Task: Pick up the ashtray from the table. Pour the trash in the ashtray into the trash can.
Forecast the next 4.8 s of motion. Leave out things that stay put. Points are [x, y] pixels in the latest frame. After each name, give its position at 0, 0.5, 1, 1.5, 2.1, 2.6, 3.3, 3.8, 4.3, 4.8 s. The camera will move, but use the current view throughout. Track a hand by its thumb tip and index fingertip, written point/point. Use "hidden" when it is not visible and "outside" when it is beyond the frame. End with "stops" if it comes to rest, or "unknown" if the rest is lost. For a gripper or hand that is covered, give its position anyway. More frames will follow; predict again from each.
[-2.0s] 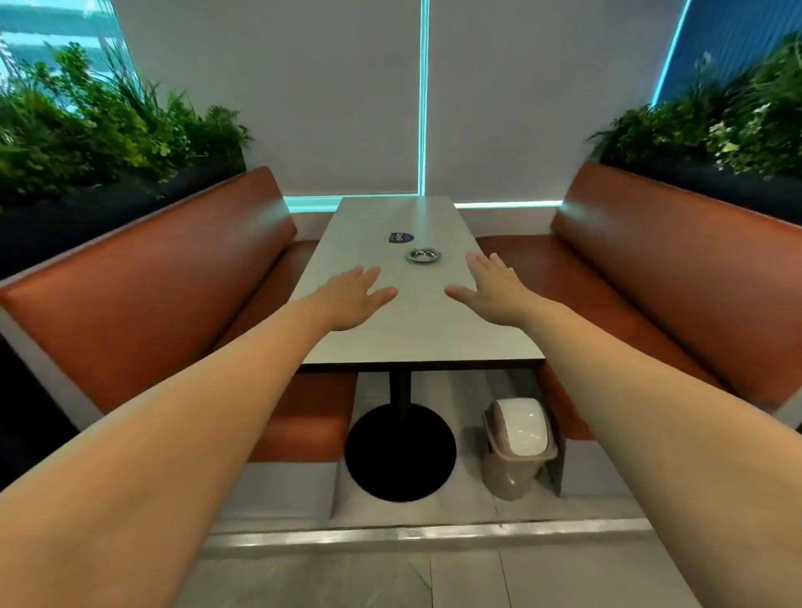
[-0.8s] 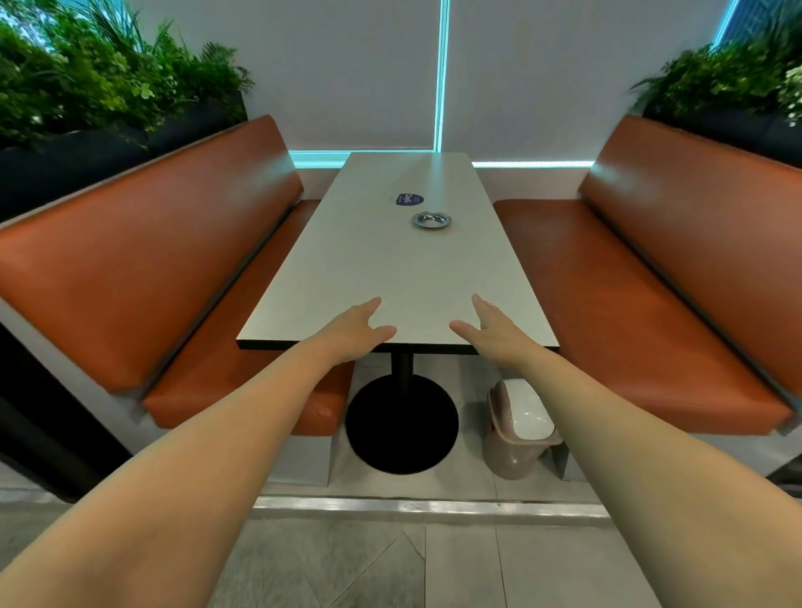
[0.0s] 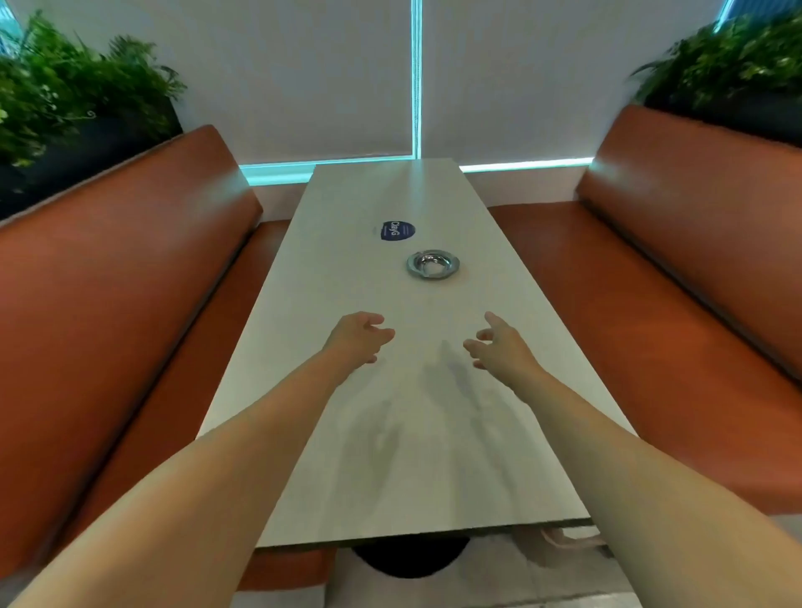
round metal ashtray: [432, 265] [432, 265] [432, 265] [432, 263] [450, 251] [499, 324] [719, 525] outside [741, 571] [641, 535]
pile of white trash crumbs: [432, 268] [432, 268] [432, 268] [433, 266] [450, 255] [500, 331] [721, 534] outside [744, 575] [643, 536]
left hand: [392, 328]/[382, 316] [400, 289]/[392, 288] [407, 268]/[396, 271] [410, 272]/[411, 269] [425, 254]/[421, 251] [466, 319]/[465, 310] [655, 477]/[644, 459] [746, 565]/[728, 547] [652, 532]/[643, 534] [597, 493]/[587, 486]
right hand: [464, 341]/[485, 314] [449, 301]/[462, 286] [453, 274]/[459, 272] [450, 270]/[446, 269] [466, 263]/[470, 256] [523, 343]/[528, 328] [777, 576]/[774, 546] outside [788, 603]/[772, 575] [670, 549]/[662, 531]

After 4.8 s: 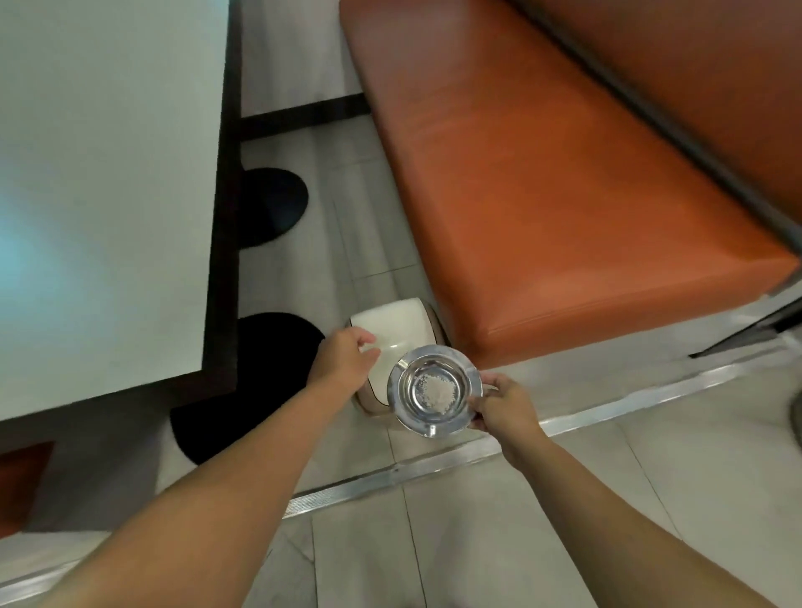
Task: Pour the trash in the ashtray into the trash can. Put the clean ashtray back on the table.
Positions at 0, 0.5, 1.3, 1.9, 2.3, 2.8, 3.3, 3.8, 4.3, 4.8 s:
round metal ashtray: [435, 391] [419, 385] [390, 369] [396, 384] [406, 369] [404, 348] [502, 318] hidden hidden hidden
white trash can swing lid: [393, 338] [393, 338] [395, 314] [397, 328] [401, 331] [389, 341] [389, 341] [389, 341] hidden hidden
pile of white trash crumbs: [437, 392] [422, 388] [393, 373] hidden hidden hidden hidden hidden hidden hidden
left hand: [376, 348]/[372, 340] [382, 353]/[356, 304] [371, 338]/[354, 297] [369, 342]/[354, 301] [367, 335]/[352, 301] [361, 349]/[359, 342] [407, 318]/[415, 306] unknown
right hand: [470, 401]/[466, 381] [444, 395]/[438, 381] [411, 369]/[404, 358] [411, 380]/[403, 372] [424, 358]/[418, 355] [433, 343]/[434, 334] [552, 299]/[563, 286] unknown

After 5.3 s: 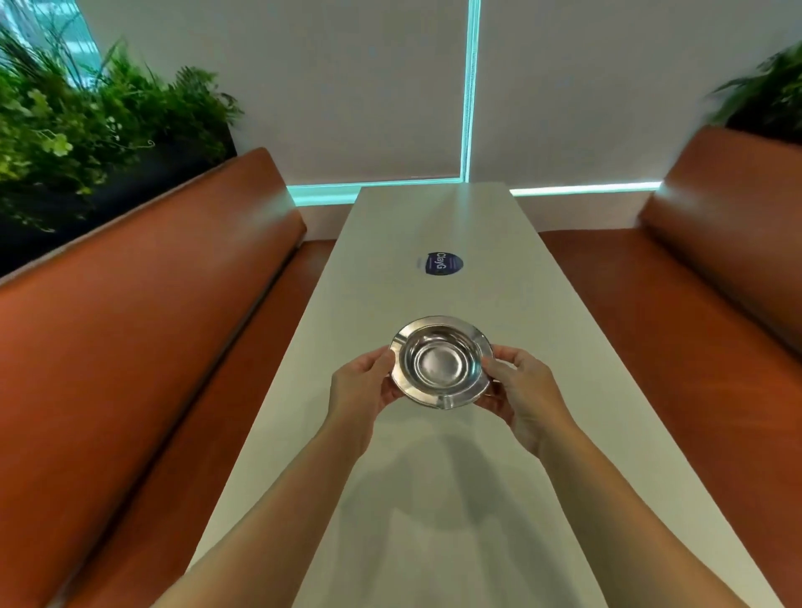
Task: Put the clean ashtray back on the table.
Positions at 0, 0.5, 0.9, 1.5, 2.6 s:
round metal ashtray: [441, 362] [441, 297] [441, 263] stops
left hand: [390, 352]/[397, 345] [405, 289]/[412, 289] [413, 260]/[416, 258] [418, 264]/[421, 264] [411, 256]/[410, 261]
right hand: [477, 355]/[479, 349] [472, 294]/[470, 288] [465, 262]/[461, 258] [458, 263]/[455, 264] [456, 258]/[456, 257]

